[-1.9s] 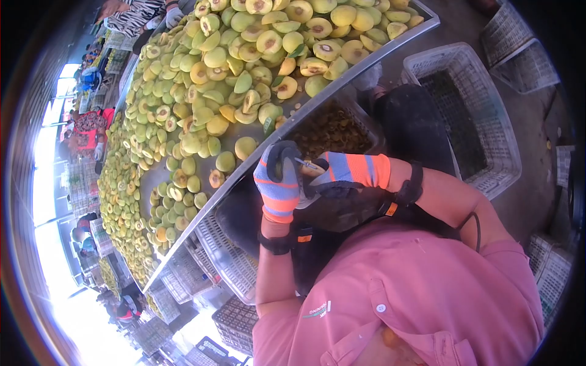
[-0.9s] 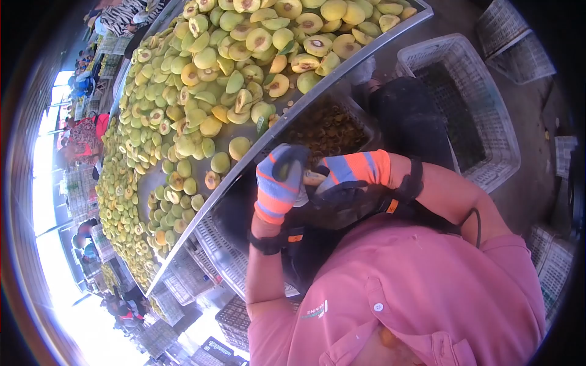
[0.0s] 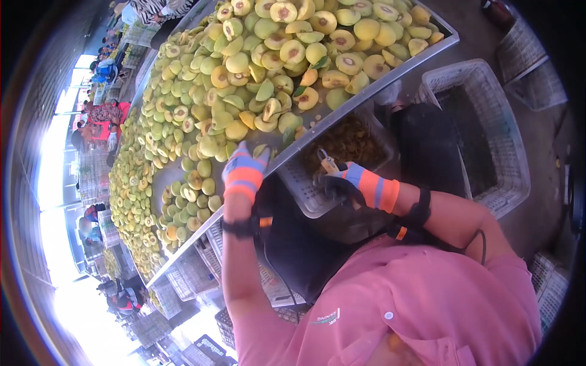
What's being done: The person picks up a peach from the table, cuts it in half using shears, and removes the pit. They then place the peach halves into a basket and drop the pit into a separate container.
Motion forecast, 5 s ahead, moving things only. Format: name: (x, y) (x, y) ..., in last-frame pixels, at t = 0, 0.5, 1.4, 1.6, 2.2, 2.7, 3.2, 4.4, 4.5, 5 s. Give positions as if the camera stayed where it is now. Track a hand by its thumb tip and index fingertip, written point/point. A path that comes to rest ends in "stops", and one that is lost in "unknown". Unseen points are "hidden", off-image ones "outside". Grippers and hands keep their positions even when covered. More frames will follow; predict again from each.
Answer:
metal pitting tool with wooden handle: (329, 164) (324, 166) (331, 159) (329, 163) (324, 170) (316, 170) (324, 162) (327, 179) stops
yellow-green peach half: (260, 153) (272, 159) (247, 184) hidden hidden hidden hidden hidden hidden hidden
yellow-green peach half: (208, 187) (208, 187) (208, 187) (208, 187) (207, 183) (222, 179) (305, 158) (309, 169) (312, 168) (262, 198)
left hand: (268, 151)/(244, 145) (285, 160)/(268, 148) (233, 184)/(236, 174) (193, 207)/(185, 205) (214, 182)/(197, 178) (237, 182)/(231, 176) (289, 156)/(302, 144) (302, 167)/(304, 158) (307, 168)/(313, 156) (276, 193)/(253, 180)
right hand: (321, 181)/(327, 190) (321, 185)/(319, 186) (329, 181)/(322, 175) (328, 181)/(323, 177) (324, 188)/(318, 178) (316, 189)/(308, 182) (323, 180)/(317, 173) (323, 193)/(332, 188) (325, 200)/(330, 199) (328, 191)/(336, 188)

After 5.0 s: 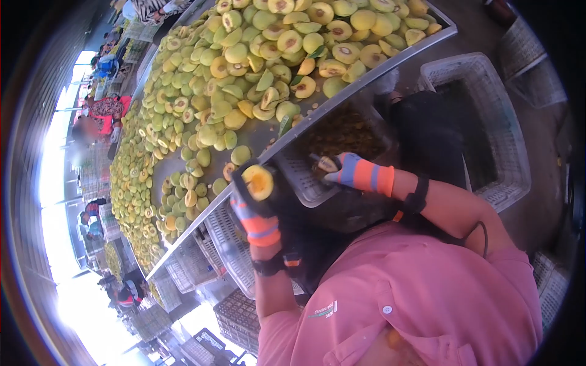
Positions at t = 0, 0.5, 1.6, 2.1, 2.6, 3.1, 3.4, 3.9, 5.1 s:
metal pitting tool with wooden handle: (325, 164) (308, 185) (321, 184) (313, 165) (325, 141) (316, 156) (316, 161) (326, 172) (323, 165)
yellow-green peach half: (257, 182) (237, 204) hidden hidden hidden hidden hidden hidden hidden
yellow-green peach half: (241, 156) (241, 156) (240, 153) (237, 155) (302, 149) (297, 153) (299, 155) (311, 170) (310, 162)
left hand: (272, 178)/(249, 165) (217, 201)/(236, 185) (244, 153)/(230, 146) (231, 164)/(227, 141) (303, 165)/(292, 134) (277, 148)/(289, 140) (289, 149)/(295, 139) (313, 150)/(314, 151) (300, 142)/(311, 145)
right hand: (325, 178)/(333, 175) (306, 202)/(303, 195) (328, 193)/(331, 183) (308, 180)/(309, 183) (313, 151)/(311, 166) (315, 170)/(316, 166) (316, 176)/(316, 170) (332, 188)/(337, 189) (327, 182)/(335, 184)

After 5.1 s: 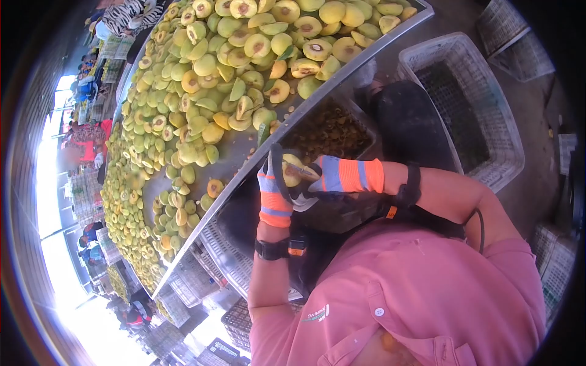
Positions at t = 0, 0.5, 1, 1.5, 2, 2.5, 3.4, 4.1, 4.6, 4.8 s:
metal pitting tool with wooden handle: (305, 172) (312, 175) (323, 202) (320, 195) (316, 196) (311, 158) (274, 182) (296, 173) (292, 179) (287, 179)
yellow-green peach half: (291, 170) (295, 163) (300, 189) (307, 183) (304, 187) (257, 192) (265, 188) (209, 257) hidden hidden
left hand: (278, 152)/(290, 152) (290, 155)/(295, 149) (309, 190)/(312, 176) (298, 177)/(305, 166) (310, 198)/(305, 177) (267, 191)/(249, 180) (262, 196)/(256, 180) (208, 250)/(201, 246) (188, 184)/(173, 180) (182, 194)/(182, 186)
right hand: (311, 190)/(320, 190) (312, 196)/(318, 199) (330, 216)/(328, 226) (327, 214)/(321, 221) (321, 214)/(321, 221) (304, 172)/(300, 179) (271, 201)/(264, 194) (297, 187)/(295, 177) (297, 194)/(295, 181) (288, 196)/(285, 186)

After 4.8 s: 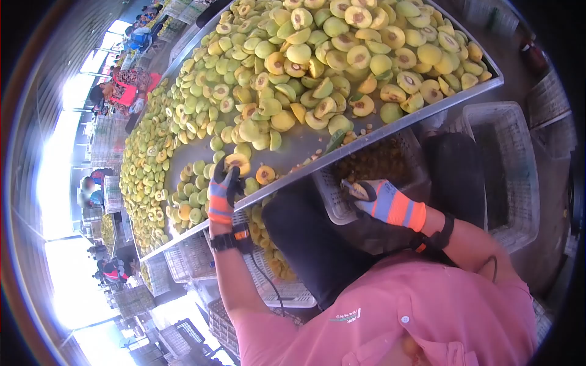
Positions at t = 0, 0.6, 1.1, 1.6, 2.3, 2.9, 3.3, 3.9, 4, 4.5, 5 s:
metal pitting tool with wooden handle: (356, 189) (383, 167) (395, 159) (397, 160) (375, 179) (373, 185) (379, 190) (383, 188) (383, 188) (383, 184) (375, 191)
yellow-green peach half: (237, 165) (361, 176) (382, 159) (368, 161) (356, 174) (362, 174) (366, 184) (362, 179) (363, 179) (342, 177) (249, 245)
small yellow peach slice: hidden hidden hidden hidden hidden hidden hidden (383, 173) (381, 173) (380, 170) (371, 179)
left hand: (235, 169)/(235, 162) (352, 173)/(353, 159) (379, 181)/(381, 175) (364, 175)/(357, 152) (347, 164)/(350, 159) (364, 169)/(362, 161) (374, 181)/(373, 165) (355, 158)/(366, 163) (360, 160)/(367, 162) (338, 169)/(342, 162) (238, 247)/(239, 239)
right hand: (354, 205)/(351, 196) (374, 182)/(368, 169) (380, 183)/(373, 168) (384, 162)/(374, 164) (370, 193)/(364, 190) (367, 198)/(367, 194) (372, 202)/(372, 203) (380, 208)/(381, 212) (383, 209)/(385, 214) (380, 202)/(381, 203) (372, 208)/(368, 202)

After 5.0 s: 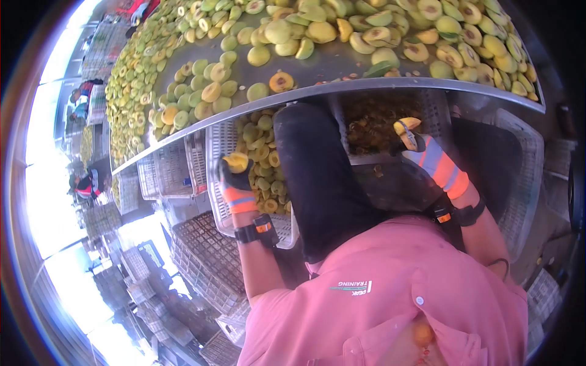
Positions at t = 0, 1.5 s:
metal pitting tool with wooden handle: (407, 138) (390, 142)
small yellow peach slice: (408, 124) (388, 128)
left hand: (223, 161)/(226, 153) (260, 169)/(262, 170)
right hand: (399, 155)/(396, 147) (385, 159)/(380, 150)

